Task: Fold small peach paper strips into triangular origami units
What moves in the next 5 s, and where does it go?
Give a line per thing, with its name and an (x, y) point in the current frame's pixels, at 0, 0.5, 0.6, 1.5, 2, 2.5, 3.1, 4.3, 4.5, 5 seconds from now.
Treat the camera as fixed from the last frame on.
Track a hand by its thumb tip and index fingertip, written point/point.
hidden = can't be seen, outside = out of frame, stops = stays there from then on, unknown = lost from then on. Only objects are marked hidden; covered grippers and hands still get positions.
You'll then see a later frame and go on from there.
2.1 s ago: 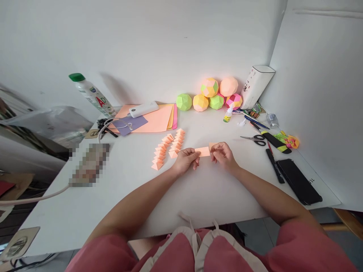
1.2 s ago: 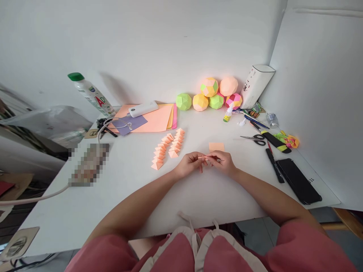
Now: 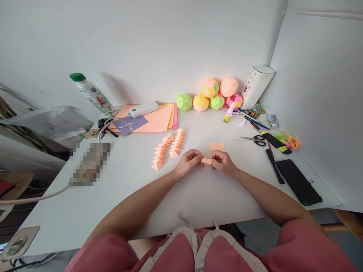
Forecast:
right hand: (222, 160)/(224, 161) (220, 161)/(222, 162) (220, 160)/(222, 161) (221, 160)/(224, 161) (219, 158)/(218, 152) (219, 156)/(218, 152) (219, 154)/(222, 157) (218, 157)/(220, 163) (218, 157)/(220, 162) (217, 159)/(223, 164)

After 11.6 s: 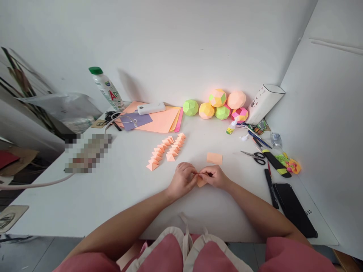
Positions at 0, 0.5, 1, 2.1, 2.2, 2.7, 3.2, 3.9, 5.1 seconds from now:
small peach paper strip: (201, 180) (201, 177) (201, 178) (200, 170) stops
left hand: (208, 174)/(208, 175) (206, 170)/(206, 172) (210, 173)/(208, 176) (203, 163)/(205, 166) (202, 163)/(204, 165) (206, 165)/(206, 165) (206, 166)/(202, 167) (208, 171)/(208, 163) (211, 173)/(215, 174)
right hand: (211, 173)/(211, 178) (214, 171)/(214, 175) (215, 173)/(215, 174) (216, 165)/(212, 166) (216, 165)/(211, 166) (218, 163)/(210, 164) (212, 170)/(210, 160) (213, 170)/(216, 172) (213, 170)/(216, 167)

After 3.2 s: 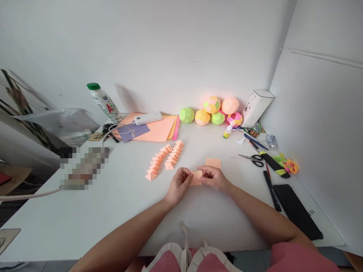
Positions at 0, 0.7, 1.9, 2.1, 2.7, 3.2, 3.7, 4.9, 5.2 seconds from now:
left hand: (205, 172)/(200, 174) (207, 177)/(207, 170) (210, 179)/(214, 180) (210, 180)/(214, 183) (210, 180)/(214, 184) (211, 180)/(212, 186) (210, 180)/(211, 185) (208, 176)/(205, 180) (208, 176)/(205, 181)
right hand: (212, 177)/(208, 167) (212, 176)/(215, 178) (213, 176)/(215, 173) (213, 176)/(213, 176) (213, 176)/(215, 176) (214, 173)/(215, 177) (212, 176)/(212, 178) stops

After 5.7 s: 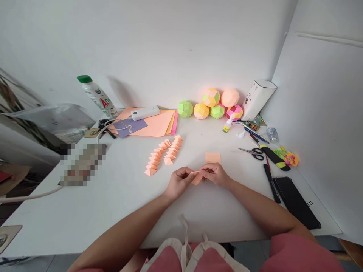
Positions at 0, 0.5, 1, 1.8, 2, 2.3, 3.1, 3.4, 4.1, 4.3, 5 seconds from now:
left hand: (208, 171)/(205, 177) (208, 173)/(206, 176) (207, 173)/(206, 174) (206, 174)/(204, 176) (205, 171)/(202, 174) (205, 169)/(203, 173) (203, 167)/(202, 168) (205, 170)/(205, 166) stops
right hand: (212, 171)/(211, 174) (211, 173)/(209, 176) (212, 173)/(212, 176) (214, 172)/(215, 174) (216, 168)/(218, 170) (213, 169)/(213, 169) (215, 164)/(213, 161) (213, 169)/(211, 167) (212, 171)/(209, 170) stops

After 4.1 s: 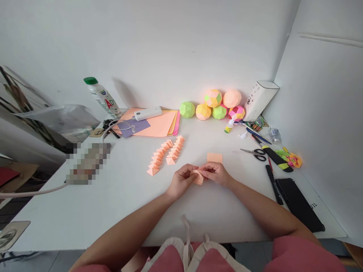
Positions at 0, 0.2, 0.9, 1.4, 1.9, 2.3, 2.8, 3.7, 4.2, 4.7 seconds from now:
small peach paper strip: (198, 176) (198, 176) (197, 173) (197, 174) (199, 176) (199, 176) (200, 177) (200, 179) (199, 178) (204, 171)
left hand: (209, 172)/(209, 169) (209, 172)/(209, 169) (209, 171)/(207, 168) (209, 171)/(208, 173) (208, 171)/(207, 174) (209, 172)/(208, 174) (209, 173)/(208, 175) (210, 172)/(207, 175) (209, 172)/(207, 176) (205, 170)/(203, 175)
right hand: (213, 171)/(211, 170) (213, 171)/(211, 170) (212, 174)/(211, 172) (212, 173)/(210, 173) (211, 173)/(210, 174) (211, 173)/(210, 174) (211, 173)/(212, 176) (215, 174)/(216, 176) (214, 171)/(216, 174) (219, 165)/(222, 169)

